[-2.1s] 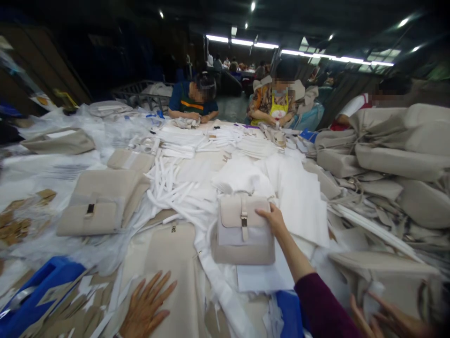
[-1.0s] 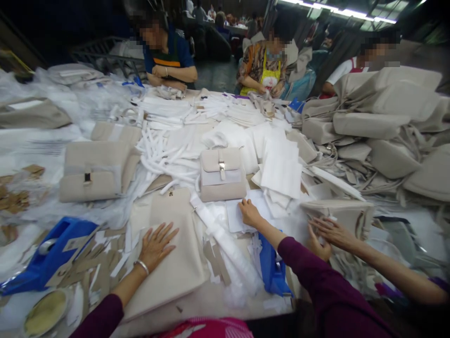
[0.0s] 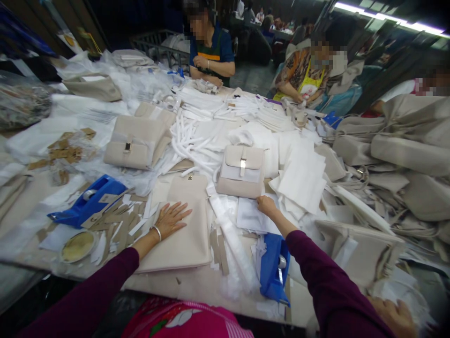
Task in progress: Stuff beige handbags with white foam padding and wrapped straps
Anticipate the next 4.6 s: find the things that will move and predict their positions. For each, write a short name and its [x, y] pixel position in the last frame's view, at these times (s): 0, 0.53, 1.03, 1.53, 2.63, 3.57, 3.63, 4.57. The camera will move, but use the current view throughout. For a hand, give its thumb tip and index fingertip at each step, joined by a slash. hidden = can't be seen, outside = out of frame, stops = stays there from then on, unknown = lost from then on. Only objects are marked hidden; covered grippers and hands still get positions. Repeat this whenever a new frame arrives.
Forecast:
thin white paper sheet: [256, 215] [233, 219] [156, 210] [146, 207] [161, 196] [166, 205] [166, 204] [171, 203]
left hand: [185, 222]/[191, 211] [184, 225]/[190, 213] [183, 227]/[187, 215] [168, 219]/[171, 209] [156, 207]/[162, 192] [180, 208]/[176, 203] [179, 208]/[175, 203] [179, 204]/[175, 205]
right hand: [256, 206]/[259, 203] [260, 203]/[262, 204] [187, 206]/[185, 208] [176, 210]/[173, 202] [171, 220]/[165, 209] [187, 212]/[189, 202] [187, 212]/[189, 203] [183, 207]/[190, 199]

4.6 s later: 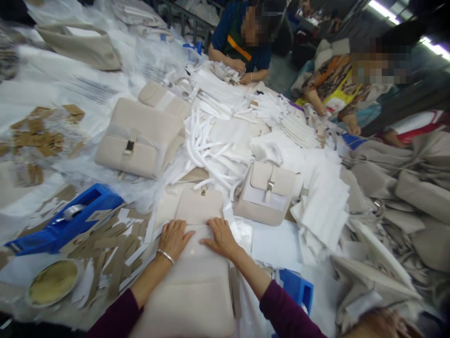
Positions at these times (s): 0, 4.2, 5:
white foam stick: hidden [237, 219] [194, 226]
left hand: [192, 232]/[185, 230] [208, 252]/[211, 238] [198, 257]/[197, 226]
right hand: [199, 240]/[206, 226] [260, 244]/[252, 238] [213, 227]/[204, 224]

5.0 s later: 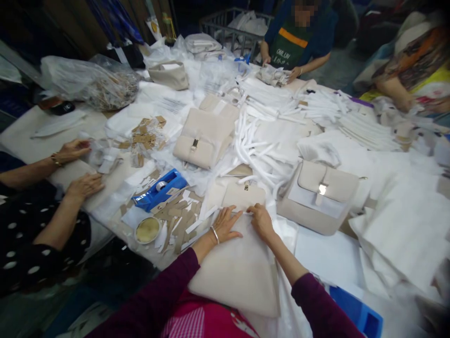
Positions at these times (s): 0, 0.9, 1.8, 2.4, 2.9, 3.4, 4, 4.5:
beige handbag with flap and wrapped straps: [238, 258] [238, 258] [234, 256] [223, 280] [223, 284] [216, 300] [213, 309] [214, 304]
left hand: [244, 238]/[243, 212] [243, 237]/[241, 213] [242, 236]/[243, 219] [240, 237]/[241, 222] [232, 245]/[227, 216] [229, 247]/[222, 213] [228, 253]/[223, 217] [227, 251]/[224, 218]
right hand: [258, 217]/[248, 213] [243, 221]/[244, 218] [245, 188]/[249, 181] [240, 230]/[239, 230] [241, 246]/[238, 241] [236, 249]/[238, 251] stops

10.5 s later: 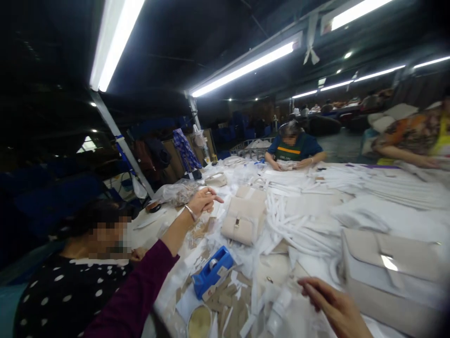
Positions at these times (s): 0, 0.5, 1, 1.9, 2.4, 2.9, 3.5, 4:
brown hang tag with string: [210, 223] [338, 299] outside outside outside outside outside outside
left hand: [218, 197]/[214, 196] [356, 248]/[344, 235] outside/[440, 272] [398, 314]/[387, 306] [436, 329]/[428, 321] outside/[441, 325] [432, 313]/[398, 299] [390, 278]/[367, 278]
right hand: [305, 284]/[297, 282] [333, 301]/[325, 251] outside/[414, 335] outside outside outside outside outside

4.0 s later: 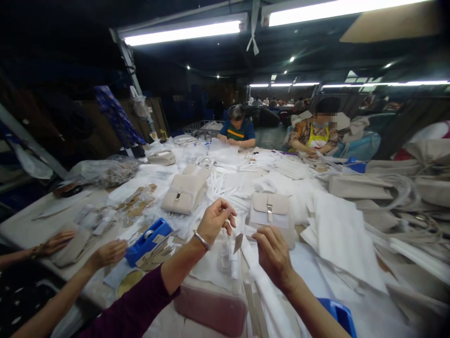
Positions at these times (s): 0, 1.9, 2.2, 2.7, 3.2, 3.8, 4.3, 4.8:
brown hang tag with string: [238, 242] [226, 238] [226, 240] [224, 235] [233, 224] [223, 233] [230, 236] [237, 233]
right hand: [260, 240]/[251, 241] [230, 225]/[232, 227] [225, 229]/[229, 232] [230, 222]/[231, 225] [233, 226]/[230, 226] [228, 233]/[230, 232] [231, 239]/[227, 231] [238, 228]/[235, 232]

